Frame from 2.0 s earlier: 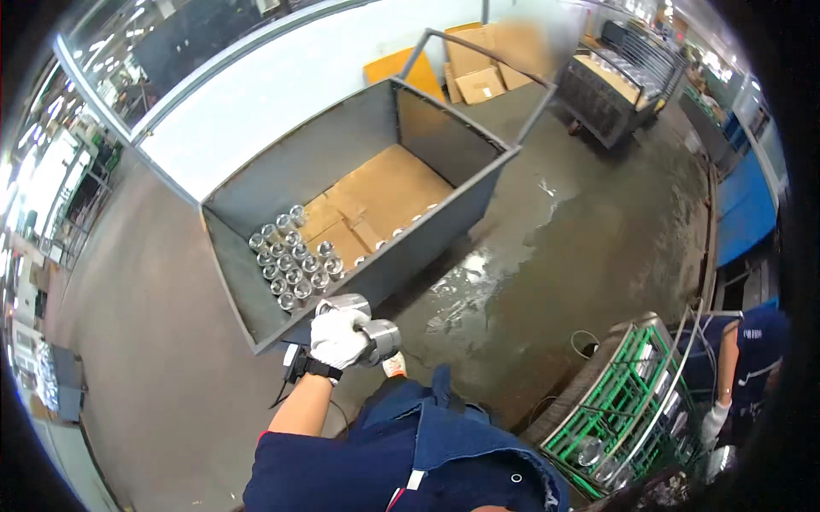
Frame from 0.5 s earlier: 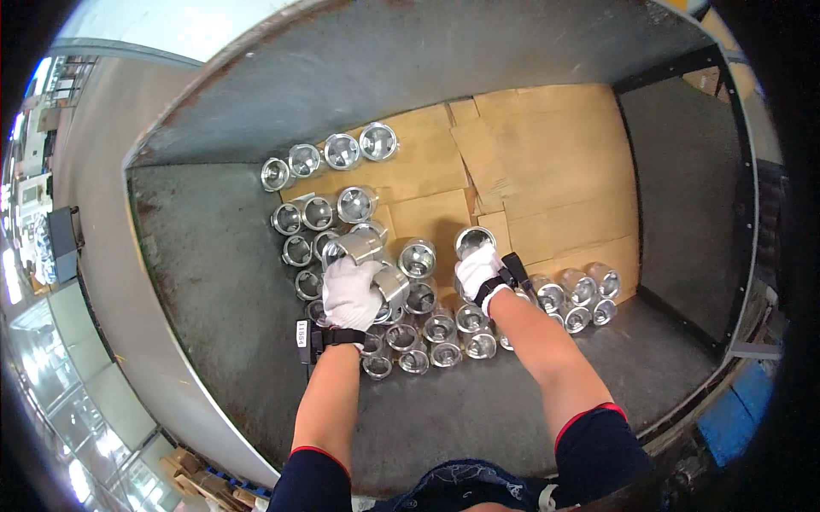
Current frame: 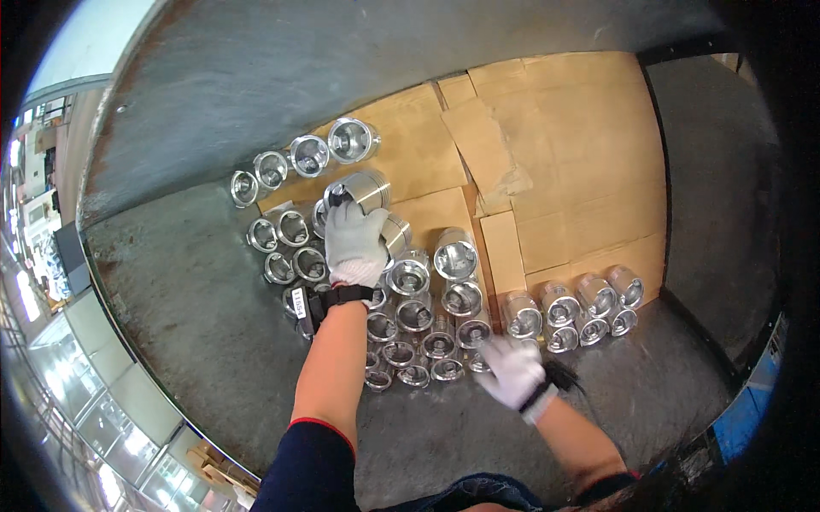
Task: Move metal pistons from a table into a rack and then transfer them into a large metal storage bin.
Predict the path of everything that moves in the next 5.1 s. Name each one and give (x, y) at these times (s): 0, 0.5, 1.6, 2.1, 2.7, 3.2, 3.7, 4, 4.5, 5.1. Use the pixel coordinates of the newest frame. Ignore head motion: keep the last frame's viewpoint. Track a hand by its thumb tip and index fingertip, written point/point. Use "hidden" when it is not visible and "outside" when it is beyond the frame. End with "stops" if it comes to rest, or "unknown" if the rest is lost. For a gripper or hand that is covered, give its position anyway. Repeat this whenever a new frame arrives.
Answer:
pair of metal pistons: (369, 211) (386, 207) (387, 239) stops
left hand: (378, 232)/(382, 216) (391, 237)/(395, 198) (365, 478)/(359, 457) outside outside outside outside outside outside outside
right hand: (479, 375)/(481, 347) (596, 462)/(611, 444) outside outside outside outside outside outside outside outside

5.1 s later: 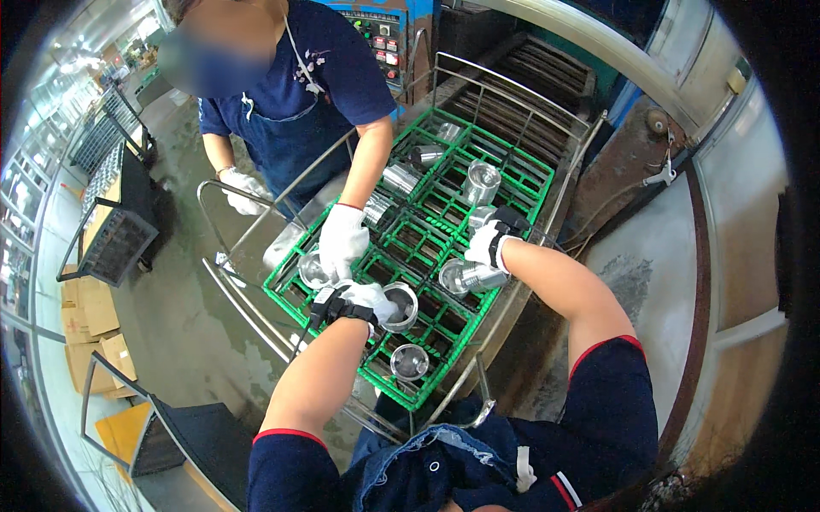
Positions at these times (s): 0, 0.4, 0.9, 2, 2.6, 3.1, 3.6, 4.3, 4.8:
pair of metal pistons: (391, 307) (392, 306) (392, 307) outside outside (221, 496) (228, 442) (231, 431) (232, 423)
pair of metal pistons: (484, 250) (486, 248) (476, 239) hidden (150, 451) (191, 433) (234, 412) (231, 404) (225, 401)
left hand: (397, 309)/(374, 305) (399, 309)/(375, 306) (399, 303)/(385, 301) outside outside (218, 491)/(217, 492) (216, 426)/(220, 429) (224, 422)/(227, 424) (226, 416)/(232, 419)
right hand: (481, 261)/(479, 257) (483, 252)/(490, 248) (468, 229)/(479, 228) (248, 460)/(236, 433) (152, 454)/(144, 451) (195, 438)/(196, 436) (228, 411)/(227, 404) stops

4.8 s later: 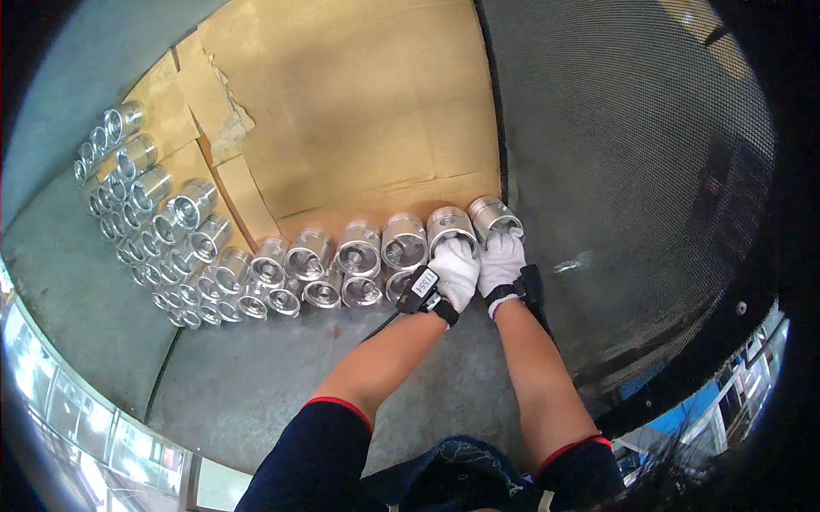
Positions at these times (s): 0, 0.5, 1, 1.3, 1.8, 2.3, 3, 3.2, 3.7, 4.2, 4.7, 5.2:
pair of metal pistons: hidden hidden hidden hidden hidden hidden hidden hidden (438, 508) (438, 508) (448, 485) (448, 487)
pair of metal pistons: (360, 264) (360, 264) (364, 255) (373, 252) (351, 267) stops
left hand: (472, 252)/(458, 242) (359, 287)/(367, 260) (330, 271)/(330, 259) (338, 270)/(333, 257) (325, 378)/(322, 349) (276, 450)/(264, 435) (296, 450)/(284, 415) (292, 442)/(280, 401) (371, 493)/(389, 481) outside (446, 497)/(462, 484) (434, 497)/(450, 485)
right hand: (477, 245)/(487, 238) (454, 265)/(459, 262) (355, 270)/(359, 260) (353, 269)/(361, 261) (402, 263)/(404, 259) (388, 279)/(388, 264) (319, 494)/(321, 475) (339, 494)/(348, 476) (317, 475)/(325, 463) (299, 471)/(300, 463) (307, 477)/(306, 470) (325, 485)/(325, 480)

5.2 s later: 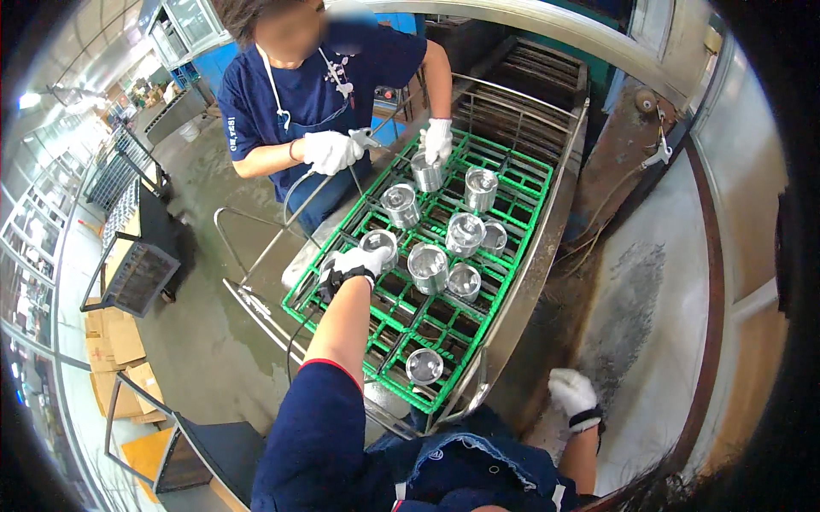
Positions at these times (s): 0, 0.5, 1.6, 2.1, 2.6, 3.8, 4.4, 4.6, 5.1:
pair of metal pistons: (365, 253) (357, 260) (296, 349) outside outside outside stops
pair of metal pistons: (446, 251) (441, 251) (440, 258) (455, 370) outside (217, 502) outside outside outside
left hand: (392, 249)/(361, 254) (393, 251)/(357, 263) (290, 345)/(286, 319) outside outside outside (294, 507)/(289, 509) (300, 510)/(303, 511) outside
right hand: (551, 385)/(554, 377) (432, 263)/(450, 236) (427, 251)/(444, 239) (476, 291)/(442, 287) (232, 501)/(217, 484) (231, 482)/(227, 485) (279, 491)/(281, 493) (305, 502)/(308, 504) (268, 504)/(269, 496)

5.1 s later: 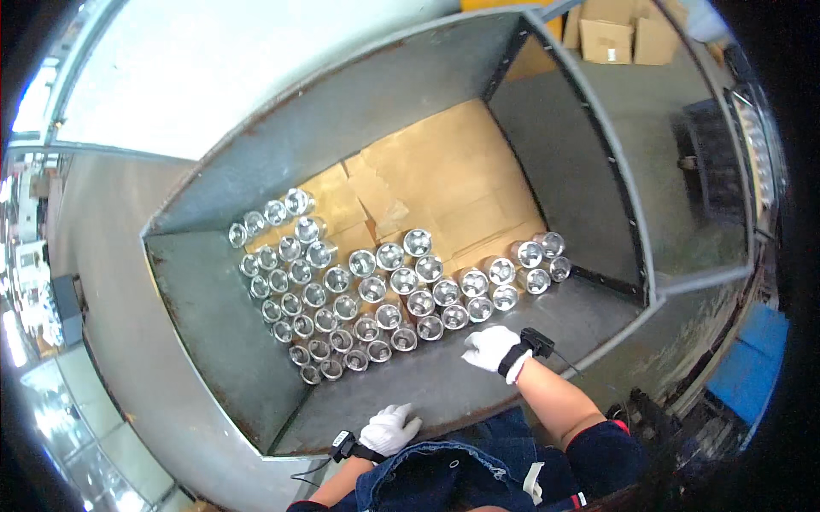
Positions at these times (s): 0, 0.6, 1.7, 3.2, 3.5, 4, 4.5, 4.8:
left hand: (419, 423)/(410, 408) (413, 444)/(412, 424) outside outside outside outside stops
right hand: (464, 356)/(471, 346) (443, 492)/(450, 479) outside outside outside outside outside outside

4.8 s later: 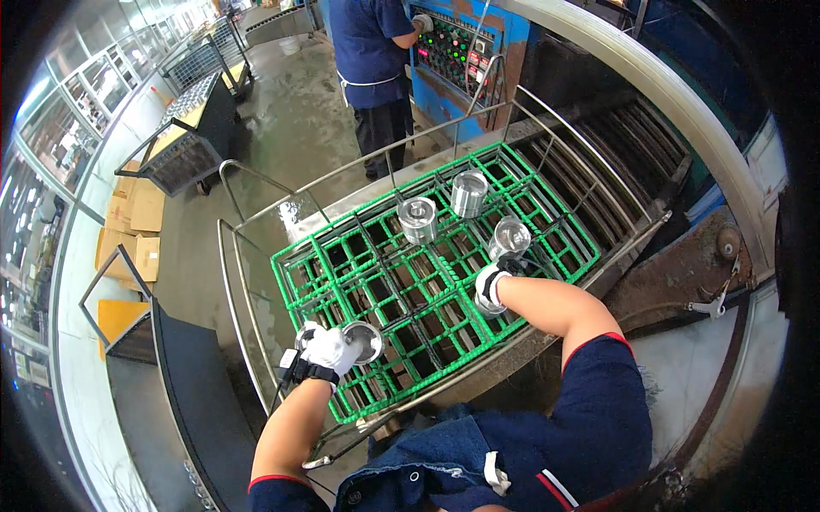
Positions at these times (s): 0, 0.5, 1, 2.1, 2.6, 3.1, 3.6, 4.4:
pair of metal pistons: (342, 342) (348, 337) (345, 344) (205, 478) (198, 498) (163, 434) (191, 400) (189, 400)
pair of metal pistons: (501, 266) (509, 268) (497, 262) (189, 497) (118, 415) (110, 370) (136, 356) (161, 382)
left hand: (364, 341)/(343, 342) (368, 339)/(347, 337) (358, 340)/(343, 341) (207, 481)/(203, 473) (198, 497)/(192, 491) (166, 430)/(164, 428) (198, 396)/(198, 396) (197, 399)/(195, 398)
right hand: (487, 303)/(492, 297) (502, 286)/(509, 278) (487, 257)/(504, 244) (278, 466)/(282, 431) (153, 390)/(143, 373) (140, 354)/(136, 355) (158, 352)/(151, 348) (186, 378)/(185, 377)

